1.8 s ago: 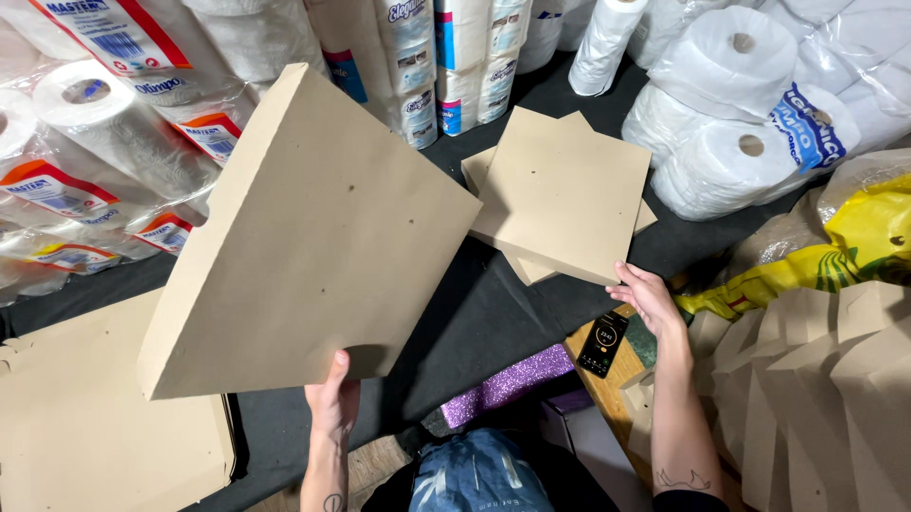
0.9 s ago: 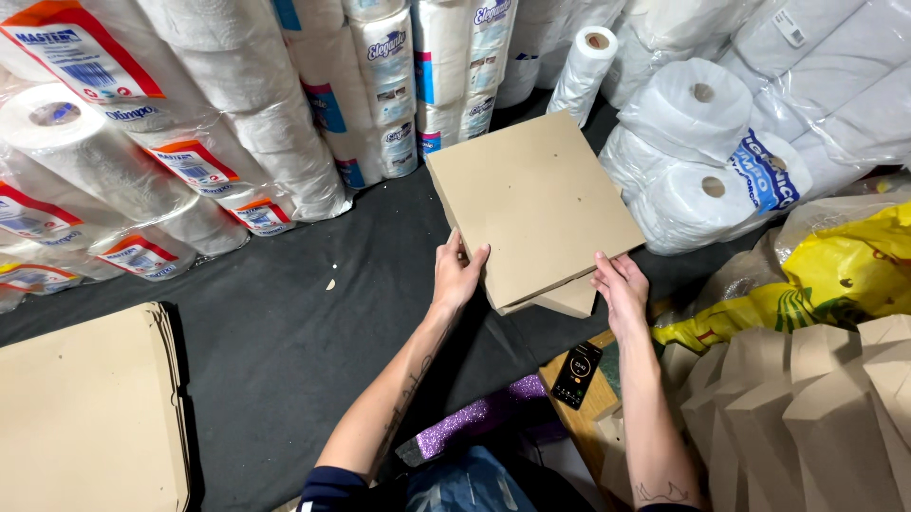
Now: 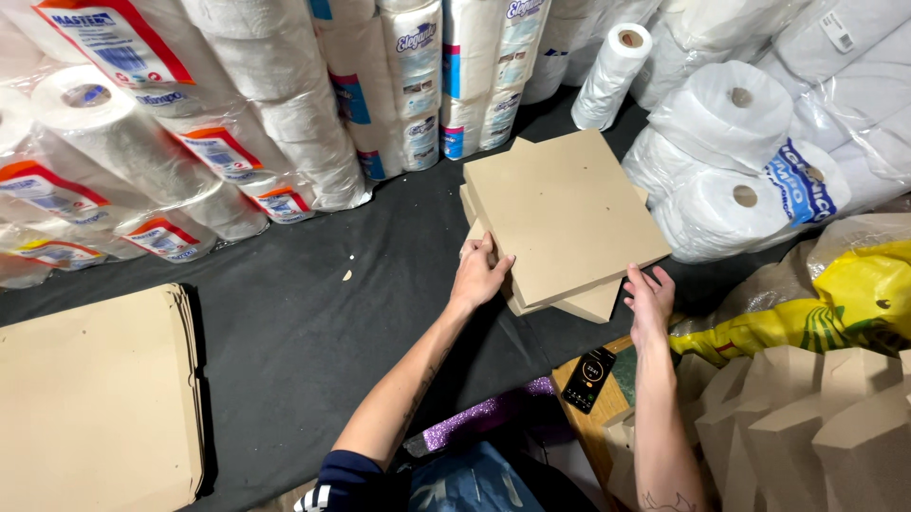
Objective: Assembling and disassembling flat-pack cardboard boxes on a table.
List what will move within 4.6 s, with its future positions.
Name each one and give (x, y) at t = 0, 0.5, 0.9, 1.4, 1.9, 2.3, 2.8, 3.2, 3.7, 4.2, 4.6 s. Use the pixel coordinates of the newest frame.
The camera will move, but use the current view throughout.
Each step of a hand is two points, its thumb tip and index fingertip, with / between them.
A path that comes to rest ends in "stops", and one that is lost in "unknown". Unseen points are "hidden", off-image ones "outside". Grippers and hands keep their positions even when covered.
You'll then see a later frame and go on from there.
brown cardboard box: (565, 216) (534, 231) stops
brown cardboard box: (88, 410) (88, 410) (56, 440) (38, 450) (315, 334) (327, 332) (322, 321) (321, 315) (320, 317) (328, 334) (329, 328)
left hand: (512, 257)/(486, 235) (266, 405)/(259, 397) (170, 479)/(166, 474) (112, 491)/(116, 477) (373, 443)/(378, 422) (363, 436)/(358, 432) (372, 399)/(362, 407) (372, 403)/(366, 411) (363, 419)/(353, 405) (372, 463)/(377, 435) (367, 428)/(362, 424)
right hand: (627, 264)/(658, 271) (454, 377)/(458, 371) (360, 440)/(357, 438) (339, 451)/(337, 449) (384, 377)/(408, 345) (410, 376)/(412, 348) (409, 416)/(408, 416) (387, 408)/(384, 408) (395, 407)/(395, 406) (376, 447)/(370, 426) (415, 425)/(416, 423)

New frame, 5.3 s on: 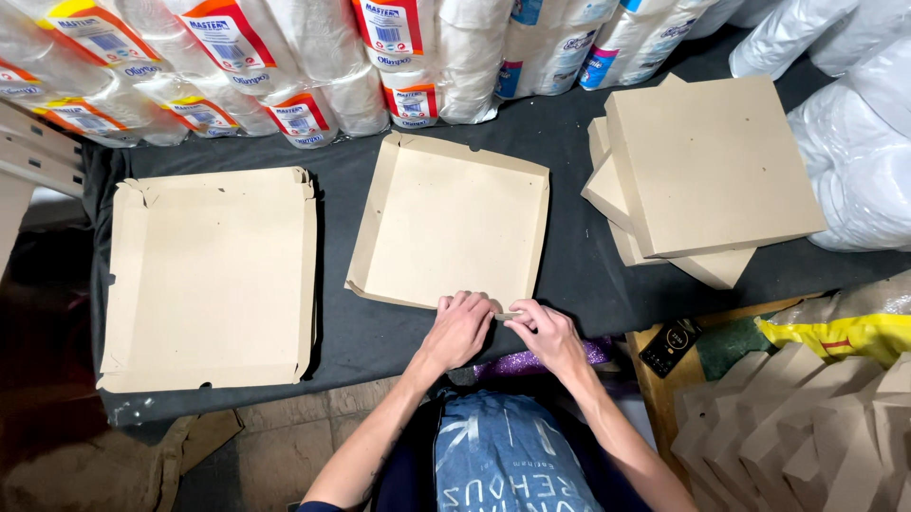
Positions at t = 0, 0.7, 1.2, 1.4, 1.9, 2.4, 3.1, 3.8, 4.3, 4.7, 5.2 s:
brown cardboard box: (451, 225) (446, 234) (439, 236) (440, 233) (440, 229) (438, 226) (441, 246) (446, 232) (442, 231) (437, 242) (547, 284)
left hand: (495, 315)/(492, 321) (413, 350)/(427, 332) (467, 349)/(463, 339) (460, 336)/(454, 333) (474, 321)/(466, 325) (473, 322)/(467, 322) (479, 360)/(481, 343) (470, 319)/(457, 323) (476, 323)/(471, 325) (477, 332)/(473, 334) (370, 364)/(382, 332)
right hand: (512, 323)/(513, 310) (522, 311)/(514, 300) (486, 355)/(485, 345) (490, 346)/(491, 345) (494, 335)/(500, 336) (485, 329)/(489, 329) (485, 350)/(478, 331) (493, 345)/(500, 345) (491, 332)/(497, 331) (528, 318)/(532, 311) (558, 324)/(552, 300)

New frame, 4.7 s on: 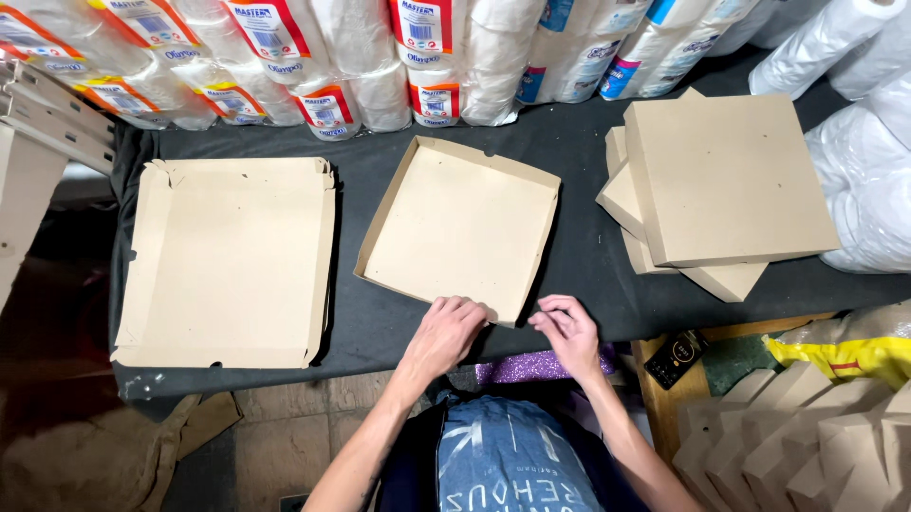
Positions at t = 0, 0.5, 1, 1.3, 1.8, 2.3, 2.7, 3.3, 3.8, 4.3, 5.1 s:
brown cardboard box: (460, 230) (543, 272) (695, 218) (764, 178) (742, 174) stops
brown cardboard box: (225, 263) (225, 263) (225, 263) (225, 263) (225, 263) (225, 263) (220, 265) (390, 264) (462, 234) stops
left hand: (489, 326)/(485, 328) (390, 340)/(402, 311) (558, 235)/(547, 211) (625, 194)/(611, 184) (602, 190)/(588, 188) (333, 334)/(323, 328) (278, 354)/(279, 353) (479, 352)/(467, 335) (512, 332)/(506, 331) (511, 322)/(499, 328) (419, 324)/(425, 317)
right hand: (539, 317)/(543, 310) (568, 324)/(564, 301) (781, 290)/(787, 285) (840, 220)/(868, 213) (801, 218)/(839, 207) (506, 327)/(502, 330) (438, 347)/(434, 347) (498, 315)/(481, 318) (541, 333)/(535, 331) (536, 344)/(538, 342) (549, 309)/(542, 301)

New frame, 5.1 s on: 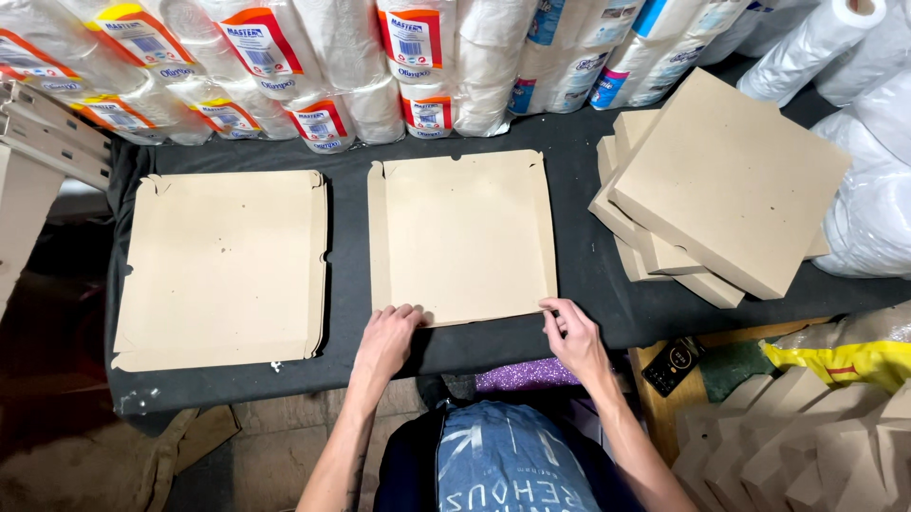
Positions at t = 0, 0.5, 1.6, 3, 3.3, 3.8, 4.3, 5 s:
left hand: (415, 335)/(422, 327) (479, 364)/(477, 349) (427, 335)/(438, 327) (443, 324)/(445, 312) (445, 350)/(461, 336) (451, 361)/(449, 348) (451, 330)/(450, 332) (481, 321)/(481, 317)
right hand: (545, 318)/(538, 310) (512, 359)/(515, 340) (549, 324)/(536, 318) (524, 338)/(519, 327) (522, 331)/(507, 313) (469, 369)/(466, 342) (467, 357)/(473, 357) (495, 340)/(499, 339)

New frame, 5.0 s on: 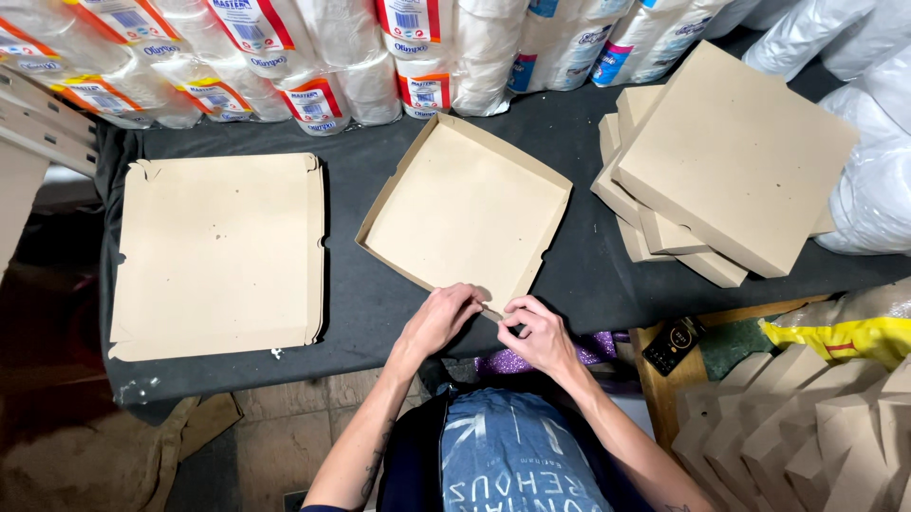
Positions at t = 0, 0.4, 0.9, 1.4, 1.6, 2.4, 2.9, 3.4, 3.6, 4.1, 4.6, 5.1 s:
brown cardboard box: (465, 213) (465, 213) (464, 213) (456, 244) (450, 274) (705, 151) (706, 164) (687, 165) stops
brown cardboard box: (218, 255) (218, 255) (218, 255) (218, 255) (218, 255) (218, 255) (218, 255) (218, 255) (218, 255) (218, 255) (194, 265) (176, 265)
left hand: (484, 308)/(484, 304) (484, 308)/(484, 302) (483, 320)/(480, 309) (416, 337)/(418, 324) (353, 366)/(349, 312) (660, 75)/(620, 64) (637, 85)/(603, 79) (353, 289)/(337, 282) (310, 339)/(292, 339) (308, 352)/(302, 347) (303, 345)/(289, 334) (267, 334)/(270, 331)
right hand: (498, 327)/(503, 326) (499, 327)/(505, 325) (502, 322)/(505, 318) (536, 320)/(541, 297) (536, 327)/(543, 304) (825, 232)/(829, 238) (793, 225)/(824, 239) (555, 298)/(574, 306) (500, 319)/(522, 322) (360, 343)/(361, 331) (313, 322)/(318, 307) (312, 324)/(323, 292)

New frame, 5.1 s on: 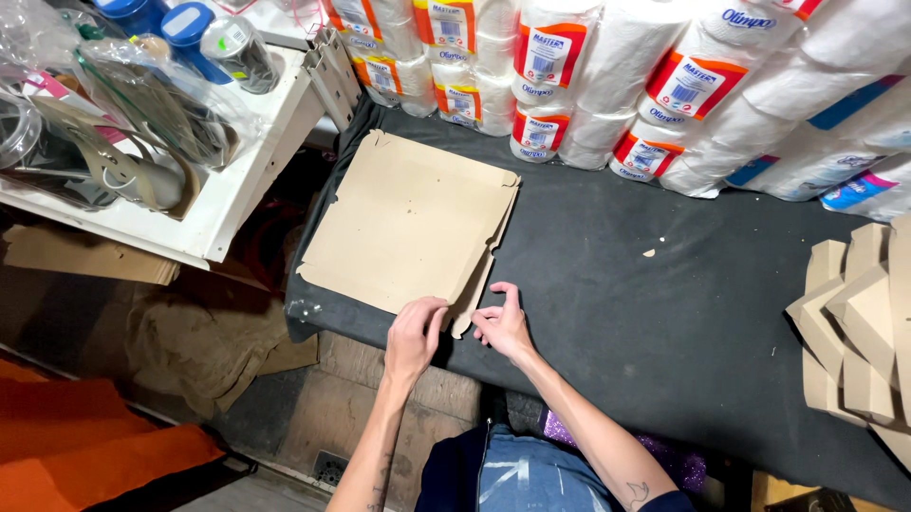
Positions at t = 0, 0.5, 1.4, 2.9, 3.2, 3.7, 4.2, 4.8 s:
brown cardboard box: (408, 223) (537, 269) (611, 284) (637, 289) (643, 282) (641, 275) (647, 295) (645, 288)
left hand: (445, 309)/(448, 308) (580, 372)/(599, 377) (645, 402)/(649, 397) (639, 406)/(627, 394) (660, 391)/(641, 388) (652, 393)/(643, 382) (603, 406)/(616, 399) (629, 398)/(622, 389)
right hand: (475, 316)/(489, 292) (609, 346)/(619, 325) (664, 416)/(667, 417) (664, 426)/(671, 428) (672, 424)/(683, 427) (662, 401)/(664, 401) (672, 405)/(663, 389) (648, 419)/(650, 418)

